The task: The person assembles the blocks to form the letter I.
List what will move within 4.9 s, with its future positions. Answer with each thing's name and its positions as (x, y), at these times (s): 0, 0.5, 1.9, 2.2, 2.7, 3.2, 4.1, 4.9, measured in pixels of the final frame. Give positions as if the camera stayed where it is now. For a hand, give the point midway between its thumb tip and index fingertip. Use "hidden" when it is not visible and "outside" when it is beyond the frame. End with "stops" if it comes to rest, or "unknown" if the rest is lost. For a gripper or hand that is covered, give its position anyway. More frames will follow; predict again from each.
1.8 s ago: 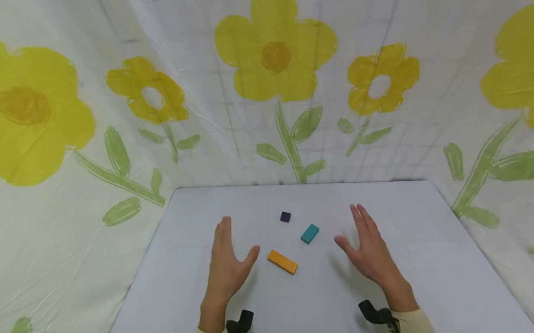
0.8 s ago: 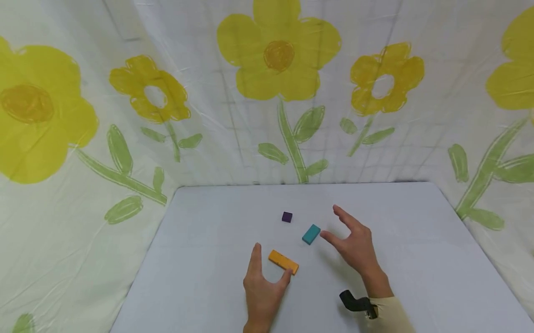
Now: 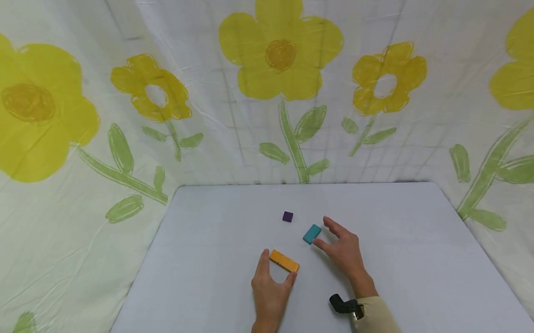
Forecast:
long orange block: (285, 261) (285, 261) (283, 260) (281, 259) (274, 250) (270, 244) (273, 239) (279, 241)
teal rectangular block: (312, 234) (312, 234) (312, 233) (315, 233) (318, 233) (318, 237) (309, 258) (300, 274)
left hand: (278, 262) (279, 261) (278, 261) (277, 259) (269, 250) (265, 244) (270, 240) (275, 240)
right hand: (316, 230) (313, 232) (312, 232) (314, 232) (318, 232) (317, 236) (308, 255) (298, 271)

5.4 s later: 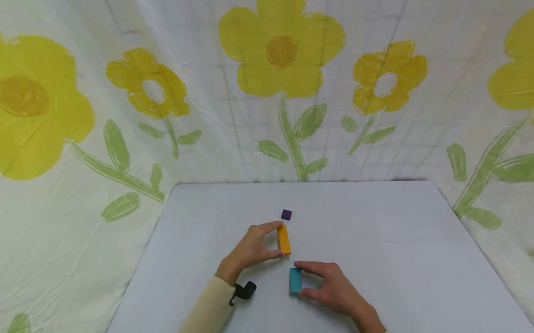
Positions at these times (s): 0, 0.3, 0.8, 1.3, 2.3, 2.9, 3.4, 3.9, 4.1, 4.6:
long orange block: (284, 240) (286, 241) (290, 245) stops

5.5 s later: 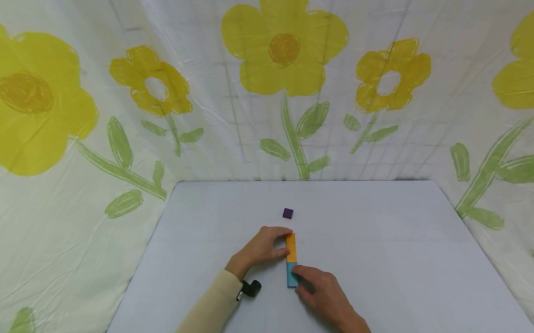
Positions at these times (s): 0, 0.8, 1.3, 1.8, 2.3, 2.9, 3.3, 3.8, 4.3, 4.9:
left hand: (288, 243) (285, 242) (286, 256) (290, 265) (291, 263) unknown
right hand: (290, 280) (299, 256) (304, 227) (297, 215) (290, 212) (287, 212) stops

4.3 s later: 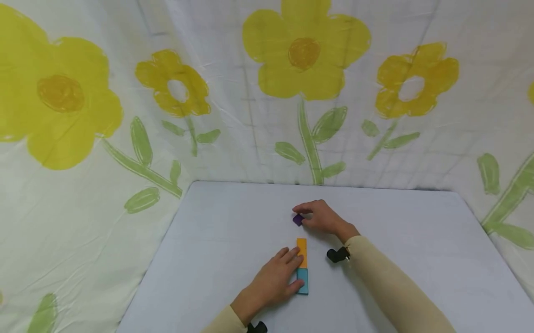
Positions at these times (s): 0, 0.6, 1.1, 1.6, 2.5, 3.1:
small purple square block: (298, 219) (301, 216) (302, 226) (302, 229) stops
right hand: (294, 216) (298, 214) (299, 224) stops

